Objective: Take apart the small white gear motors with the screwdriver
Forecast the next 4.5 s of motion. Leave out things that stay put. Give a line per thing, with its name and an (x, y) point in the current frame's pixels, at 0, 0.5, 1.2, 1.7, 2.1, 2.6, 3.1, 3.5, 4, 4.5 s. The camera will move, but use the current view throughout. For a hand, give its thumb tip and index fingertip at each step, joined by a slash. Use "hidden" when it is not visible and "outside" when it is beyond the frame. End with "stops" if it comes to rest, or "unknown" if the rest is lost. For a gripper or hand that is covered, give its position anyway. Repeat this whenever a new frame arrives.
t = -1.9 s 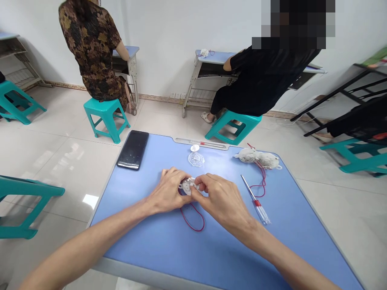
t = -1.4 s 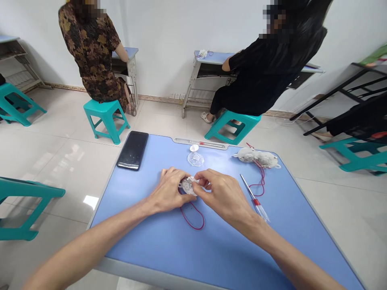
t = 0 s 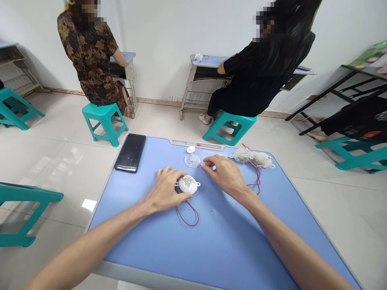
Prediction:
right hand: (204, 166)/(203, 164) (205, 168)/(202, 169) (196, 178)/(193, 183) (196, 179)/(193, 184) (196, 180)/(194, 185) (198, 182)/(194, 186) (200, 178)/(194, 184) (196, 178)/(194, 183) stops

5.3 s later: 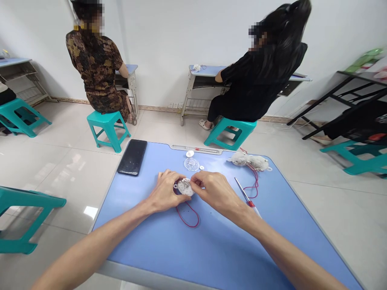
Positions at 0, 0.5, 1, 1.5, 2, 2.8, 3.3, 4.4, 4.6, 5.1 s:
tiny metal gear pin: hidden hidden (193, 181) (205, 170) (204, 170) (204, 170) (205, 171) (202, 172) (203, 173) hidden
right hand: (195, 183)/(192, 187) (194, 182)/(192, 186) (195, 181)/(193, 185) (208, 170)/(205, 172) (206, 169)/(205, 171) (205, 168)/(205, 171) (207, 169)/(206, 171) (205, 172)/(204, 173) (208, 171)/(207, 173) (207, 186)/(204, 181)

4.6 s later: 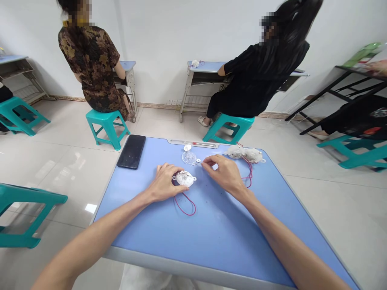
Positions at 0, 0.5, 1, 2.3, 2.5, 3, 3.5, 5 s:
right hand: (204, 163)/(203, 165) (202, 177)/(199, 172) (191, 184)/(187, 179) stops

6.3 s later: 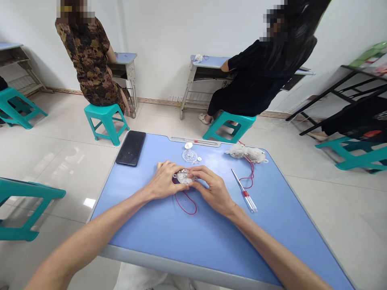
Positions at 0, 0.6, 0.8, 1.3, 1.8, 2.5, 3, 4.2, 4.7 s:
white plastic gear: hidden (189, 180) (189, 179) (190, 178) (195, 175) (203, 168) (203, 168) hidden hidden
right hand: (190, 180)/(188, 179) (189, 179)/(188, 179) (189, 179)/(188, 179) (191, 178)/(189, 177) (195, 175)/(192, 174) (203, 167)/(201, 167) (203, 167)/(201, 166) (195, 178)/(192, 173) (191, 180)/(186, 175)

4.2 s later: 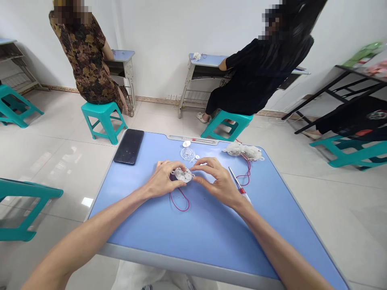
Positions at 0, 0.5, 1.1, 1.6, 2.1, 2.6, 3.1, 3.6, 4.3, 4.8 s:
white plastic gear: hidden (189, 176) (189, 177) (189, 176) (190, 175) (189, 175) (207, 168) (204, 171) stops
right hand: (193, 176)/(189, 172) (189, 178)/(184, 173) (189, 177)/(185, 175) (189, 178)/(184, 174) (189, 176)/(187, 173) (191, 176)/(185, 173) (208, 169)/(204, 166) (204, 172)/(202, 169) (203, 171)/(205, 171) (205, 169)/(206, 169)

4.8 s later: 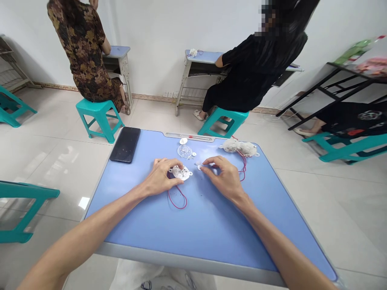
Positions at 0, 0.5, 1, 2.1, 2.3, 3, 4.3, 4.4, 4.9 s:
right hand: (201, 166)/(203, 166) (189, 175)/(184, 171) (188, 174)/(182, 173) (187, 176)/(183, 173) (187, 176)/(184, 174) (200, 171)/(197, 169) (204, 172)/(202, 170) (203, 172)/(201, 170) (208, 170)/(205, 167)

